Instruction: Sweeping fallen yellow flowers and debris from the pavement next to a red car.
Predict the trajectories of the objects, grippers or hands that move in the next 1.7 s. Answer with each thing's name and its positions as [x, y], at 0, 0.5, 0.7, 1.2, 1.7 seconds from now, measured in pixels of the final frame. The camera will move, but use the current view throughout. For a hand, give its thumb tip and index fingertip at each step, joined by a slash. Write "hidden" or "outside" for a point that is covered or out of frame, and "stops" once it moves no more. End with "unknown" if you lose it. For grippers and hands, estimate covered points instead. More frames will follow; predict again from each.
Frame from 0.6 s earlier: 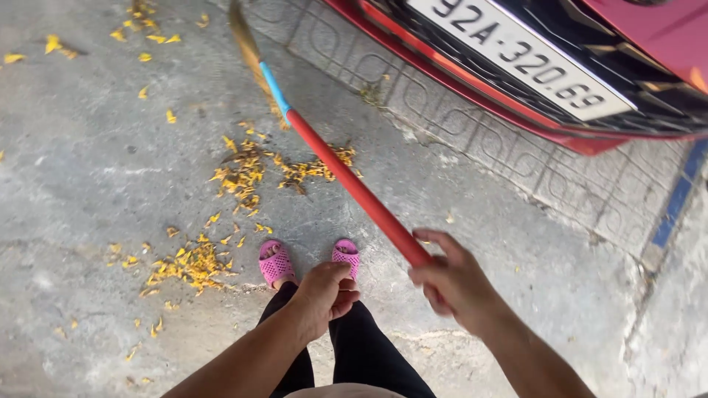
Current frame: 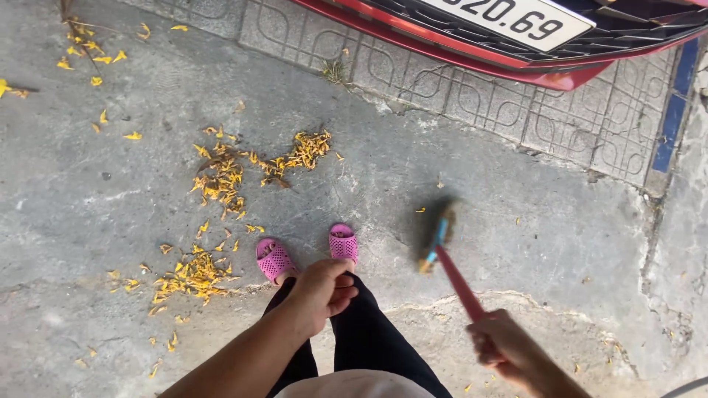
broom with red handle: [455, 276] [264, 209] [285, 220] [307, 189] [321, 171]
left hand: [346, 264]/[349, 266] [344, 244]/[336, 263] [347, 252]/[351, 259] [372, 215]/[363, 226] [359, 181]/[350, 195]
right hand: [470, 331]/[476, 324] [380, 326]/[364, 292] [360, 322]/[352, 296] [415, 262]/[395, 238] [372, 212]/[366, 193]

